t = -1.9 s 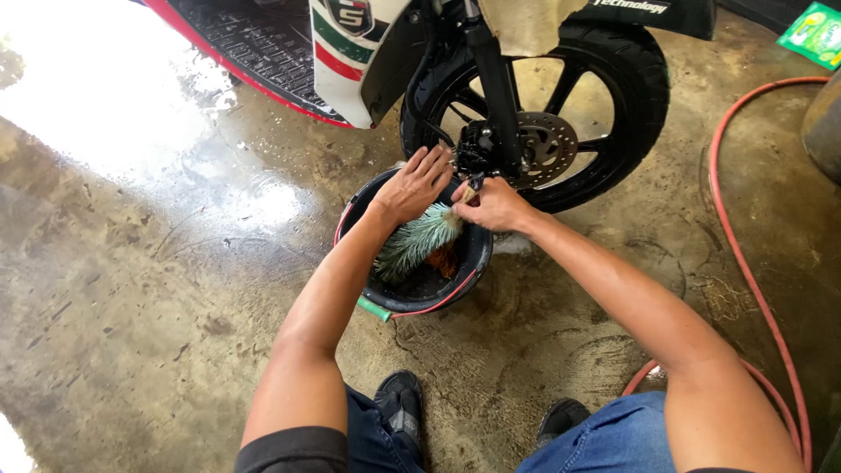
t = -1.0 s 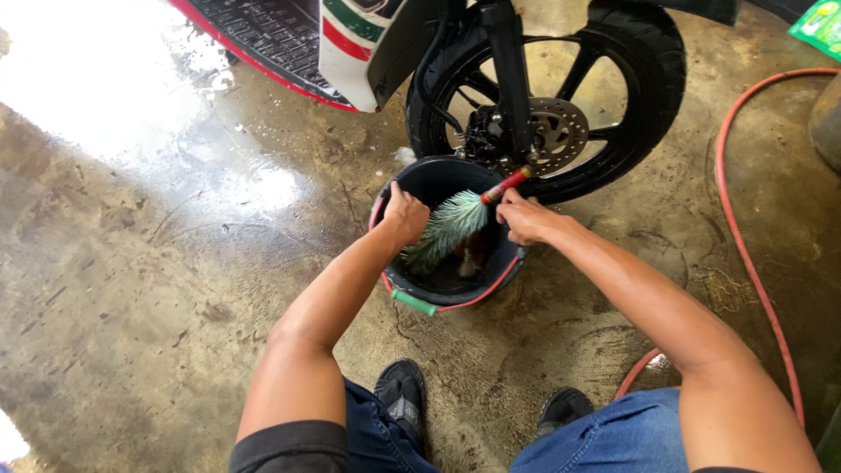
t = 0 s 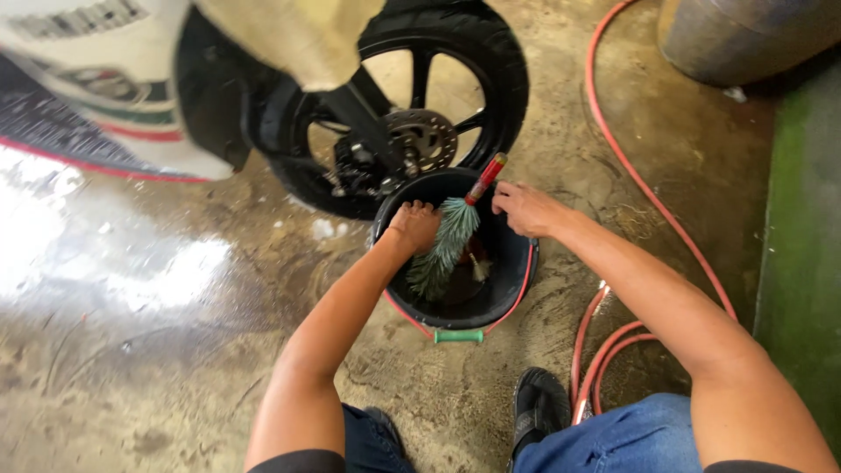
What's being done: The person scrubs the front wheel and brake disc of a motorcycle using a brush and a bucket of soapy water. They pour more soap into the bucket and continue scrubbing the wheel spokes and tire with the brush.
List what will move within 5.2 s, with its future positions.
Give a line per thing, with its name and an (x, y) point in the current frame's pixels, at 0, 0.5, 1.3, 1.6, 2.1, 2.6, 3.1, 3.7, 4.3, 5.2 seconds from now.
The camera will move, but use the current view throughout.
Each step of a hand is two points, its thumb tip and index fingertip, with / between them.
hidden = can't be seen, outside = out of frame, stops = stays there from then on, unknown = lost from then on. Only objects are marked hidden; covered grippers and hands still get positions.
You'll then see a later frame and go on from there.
black bucket with red and green handle: (455, 252) (455, 256) (427, 276) (428, 277) (421, 289) (385, 279) (335, 282) (288, 292) (307, 318) (278, 307)
left hand: (428, 232)/(432, 215) (441, 240)/(443, 234) (414, 267)/(414, 248) (421, 266)/(420, 247) (398, 262)/(403, 251) (395, 250)/(403, 240) (366, 241)/(372, 233) (352, 238)/(344, 225) (347, 255)/(348, 236) (315, 248)/(330, 225)
right hand: (512, 216)/(498, 210) (494, 210)/(495, 204) (496, 254)/(485, 231) (495, 252)/(488, 236) (488, 262)/(486, 250) (458, 263)/(456, 246) (408, 251)/(397, 232) (371, 249)/(362, 220) (365, 258)/(375, 234) (366, 249)/(356, 229)

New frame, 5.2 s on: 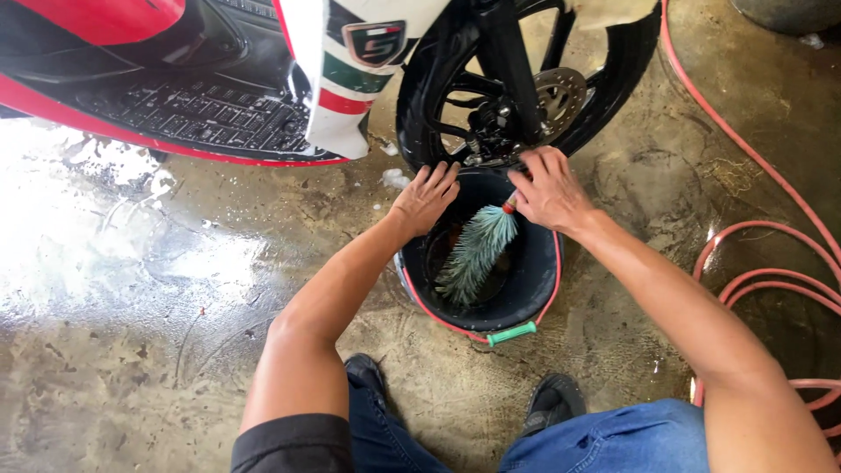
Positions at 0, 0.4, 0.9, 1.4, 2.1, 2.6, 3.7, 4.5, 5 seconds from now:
left hand: (439, 207)/(454, 180) (432, 208)/(455, 177) (443, 207)/(444, 196) (444, 219)/(440, 215) (442, 219)/(441, 212) stops
right hand: (517, 193)/(513, 170) (513, 230)/(502, 221) (517, 232)/(517, 228) (526, 224)/(524, 218) (514, 232)/(503, 218) (532, 201)/(535, 197) stops

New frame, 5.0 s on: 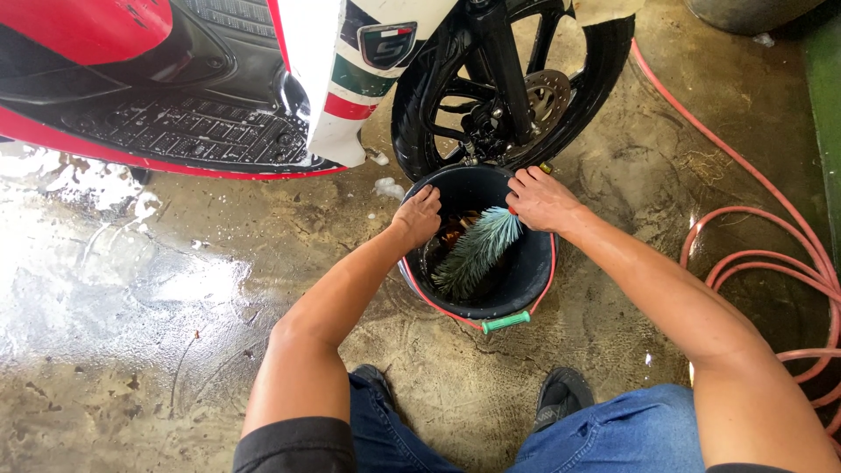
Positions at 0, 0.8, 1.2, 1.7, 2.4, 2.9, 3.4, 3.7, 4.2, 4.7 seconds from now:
small wooden-handled paintbrush: hidden hidden hidden (466, 224) (498, 153) (489, 175) (485, 169) (479, 161) (485, 164) (493, 159)
left hand: (429, 226)/(427, 220) (431, 224)/(429, 217) (428, 224)/(428, 219) (434, 229)/(438, 223) (475, 169)/(458, 144) (463, 146)/(461, 148) (455, 129)/(462, 124) (450, 130)/(460, 124) (452, 126)/(456, 114) (454, 124)/(458, 113)
right hand: (521, 211)/(523, 202) (517, 228)/(505, 217) (481, 234)/(479, 226) (455, 241)/(462, 227) (489, 158)/(500, 144) (489, 186)/(479, 171) (470, 163)/(472, 151) (465, 158)/(466, 143) (471, 162)/(472, 152) (478, 154)/(481, 143)

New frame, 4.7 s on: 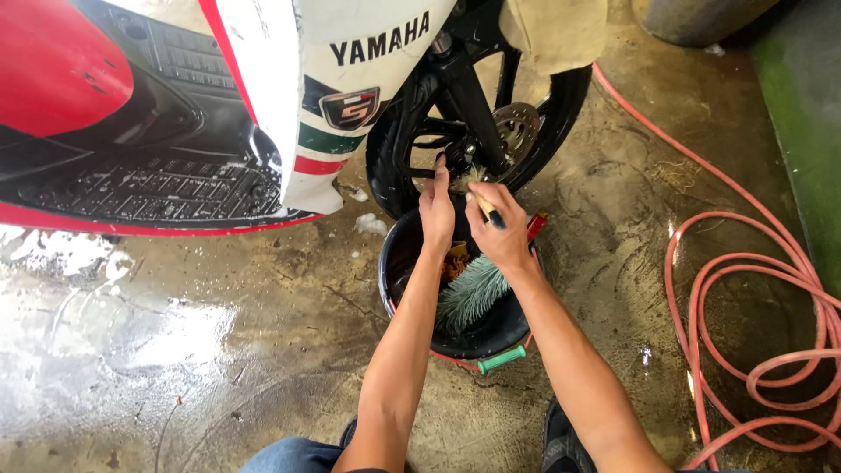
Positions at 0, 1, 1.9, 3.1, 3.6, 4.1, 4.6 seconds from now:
small wooden-handled paintbrush: (482, 202) (498, 187) (504, 190) (499, 182) (513, 172) (559, 196) (541, 202)
left hand: (441, 169)/(442, 155) (457, 189)/(448, 171) (455, 178)/(446, 161) (459, 180)/(450, 163) (469, 184)/(461, 167) (495, 192)/(485, 168) (491, 199)/(479, 174)
right hand: (467, 198)/(470, 188) (488, 188)/(489, 175) (487, 186)/(487, 174) (485, 177)/(490, 169) (498, 175)/(506, 166) (544, 196)/(543, 182) (526, 196)/(529, 185)

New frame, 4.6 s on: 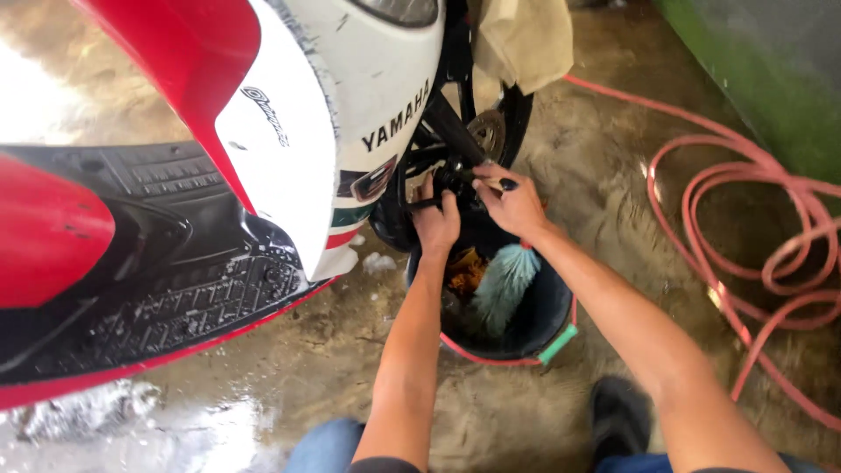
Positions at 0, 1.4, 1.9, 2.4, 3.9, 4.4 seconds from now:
small wooden-handled paintbrush: (490, 183) (403, 250) (307, 205) (348, 217) (370, 234) (372, 240)
left hand: (448, 191)/(429, 173) (432, 217)/(416, 185) (421, 236)/(402, 196) (416, 239)/(392, 196) (425, 247)/(409, 213) (424, 249)/(408, 214)
right hand: (476, 182)/(476, 171) (453, 217)/(451, 211) (408, 202)/(411, 194) (432, 213)/(436, 212) (441, 217)/(444, 215) (441, 221)/(445, 219)

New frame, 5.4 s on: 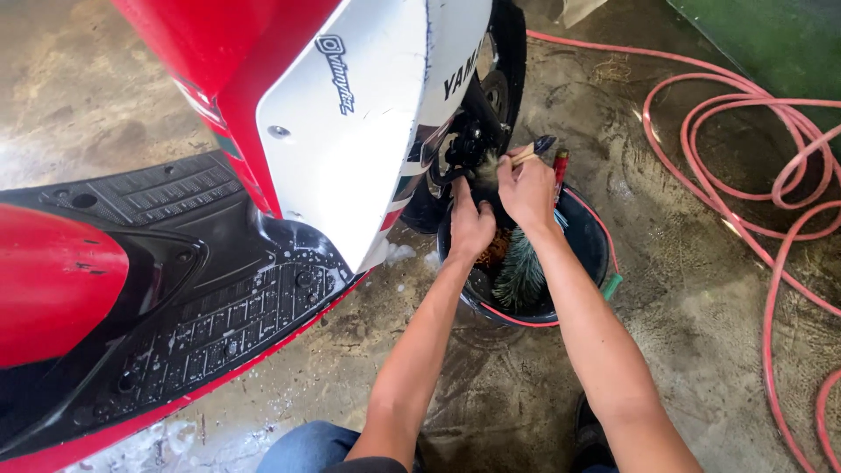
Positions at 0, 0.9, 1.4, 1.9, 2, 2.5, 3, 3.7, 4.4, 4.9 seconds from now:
small wooden-handled paintbrush: (520, 156) (521, 168) (489, 231) (489, 231) (489, 231) (489, 231) (489, 231) (489, 231) (489, 231) hidden
white plastic soap jug: hidden hidden hidden outside outside outside outside (751, 434) (738, 282) (646, 208)
left hand: (484, 201)/(457, 171) (491, 217)/(468, 180) (462, 244)/(465, 228) (470, 266)/(470, 250) (483, 263)/(481, 252) (519, 271)/(526, 252) (597, 276)/(608, 255) (712, 426)/(783, 408) (675, 270)/(711, 259) (587, 216)/(610, 219)
right hand: (504, 157)/(508, 156) (501, 188)/(507, 196) (502, 220)/(510, 204) (536, 274)/(548, 250) (548, 269)/(558, 249) (540, 262)/(553, 247) (642, 329)/(655, 297) (724, 451)/(774, 439) (769, 281)/(788, 264) (685, 169)/(659, 186)

